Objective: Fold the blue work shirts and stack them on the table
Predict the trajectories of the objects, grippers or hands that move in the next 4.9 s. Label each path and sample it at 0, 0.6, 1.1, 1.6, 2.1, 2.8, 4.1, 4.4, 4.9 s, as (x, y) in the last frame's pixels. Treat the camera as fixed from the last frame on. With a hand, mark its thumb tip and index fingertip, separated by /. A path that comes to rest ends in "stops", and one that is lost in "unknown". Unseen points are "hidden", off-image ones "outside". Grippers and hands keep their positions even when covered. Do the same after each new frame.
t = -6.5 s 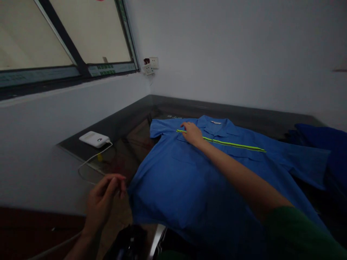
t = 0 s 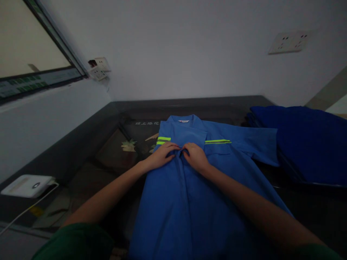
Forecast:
left hand: (174, 156)/(181, 151) (182, 150)/(181, 151) (181, 148)/(180, 150) (180, 148)/(180, 150) (178, 146)/(178, 148) (178, 146)/(178, 148) (182, 151)/(184, 148) (183, 151)/(186, 141) (173, 130)/(173, 124)
right hand: (184, 152)/(181, 151) (185, 157)/(184, 158) (191, 160)/(190, 157) (191, 161)/(192, 158) (193, 149)/(193, 148) (190, 155)/(191, 154) (189, 166)/(184, 159) (186, 165)/(181, 156) (183, 169)/(179, 160)

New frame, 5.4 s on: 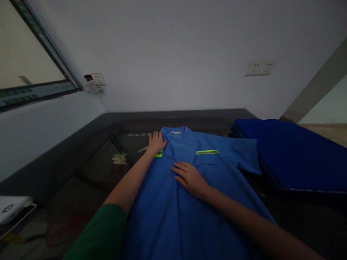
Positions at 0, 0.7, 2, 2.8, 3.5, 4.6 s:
light blue work shirt with neon stripes: (179, 186) (181, 191) (182, 231) (183, 220) (184, 215) (191, 202)
left hand: (167, 140)/(161, 131) (167, 144)/(171, 138) (169, 258)/(175, 226) outside/(185, 228) (180, 254)/(180, 215) (188, 171)/(184, 155)
right hand: (175, 176)/(170, 169) (186, 158)/(185, 150) outside outside outside outside

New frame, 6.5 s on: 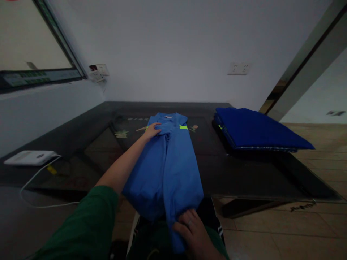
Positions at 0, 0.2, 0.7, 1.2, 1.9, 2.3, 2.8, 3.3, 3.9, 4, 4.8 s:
light blue work shirt with neon stripes: (166, 155) (165, 155) (165, 155) (165, 155) (164, 152) (164, 152) (166, 149) stops
left hand: (161, 130)/(161, 124) (158, 123)/(161, 118) (160, 158)/(162, 159) (172, 208)/(175, 209) (162, 189)/(163, 196) (167, 136)/(175, 131) (165, 134)/(170, 132) (165, 133)/(167, 135) (164, 136)/(170, 134) (165, 136)/(171, 132) (160, 137)/(169, 133)
right hand: (178, 231)/(170, 227) (183, 234)/(174, 233) (179, 227)/(173, 219) (194, 204)/(190, 201) (207, 228)/(202, 218) (192, 125)/(191, 127) (184, 118)/(182, 117) (180, 118)/(181, 119) (179, 117)/(182, 117) (179, 115)/(180, 115) (174, 134)/(172, 135)

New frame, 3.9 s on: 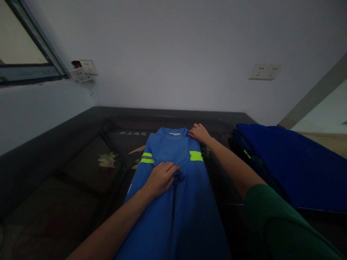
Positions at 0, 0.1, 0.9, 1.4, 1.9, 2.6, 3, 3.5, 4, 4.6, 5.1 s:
light blue work shirt with neon stripes: (173, 191) (174, 191) (175, 200) (173, 199) (173, 197) (173, 195) (173, 194) (173, 193) (173, 195) (173, 197) (174, 201)
left hand: (170, 174)/(179, 171) (170, 175)/(180, 168) (163, 178)/(177, 171) (171, 189)/(176, 184) (173, 190)/(177, 188) (178, 192)/(182, 180) (178, 193)/(183, 179) (178, 193)/(182, 178) (172, 185)/(176, 181) (176, 195)/(176, 194) (186, 205)/(179, 214)
right hand: (188, 134)/(191, 135) (188, 133)/(189, 133) (186, 176)/(183, 179) (181, 175)/(176, 174) (176, 172)/(173, 171) (189, 149)/(193, 142) (192, 137)/(192, 134) (192, 133)/(192, 134) (172, 155)/(168, 151) (171, 164)/(175, 166) (169, 164)/(174, 168)

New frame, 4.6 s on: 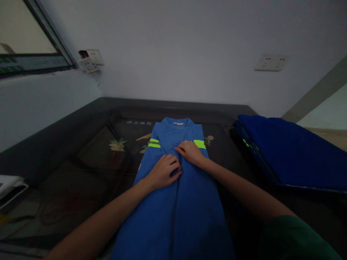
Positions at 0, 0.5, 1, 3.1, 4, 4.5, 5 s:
light blue work shirt with neon stripes: (177, 175) (177, 176) (176, 179) (176, 177) (176, 182) (175, 182) (177, 189)
left hand: (180, 171)/(180, 171) (189, 179)/(183, 185) outside/(193, 223) unknown
right hand: (175, 148)/(179, 151) (173, 148)/(178, 152) (175, 151)/(179, 156) (188, 148)/(186, 141) (181, 154)/(192, 141) (180, 154)/(188, 143) (190, 167)/(190, 154)

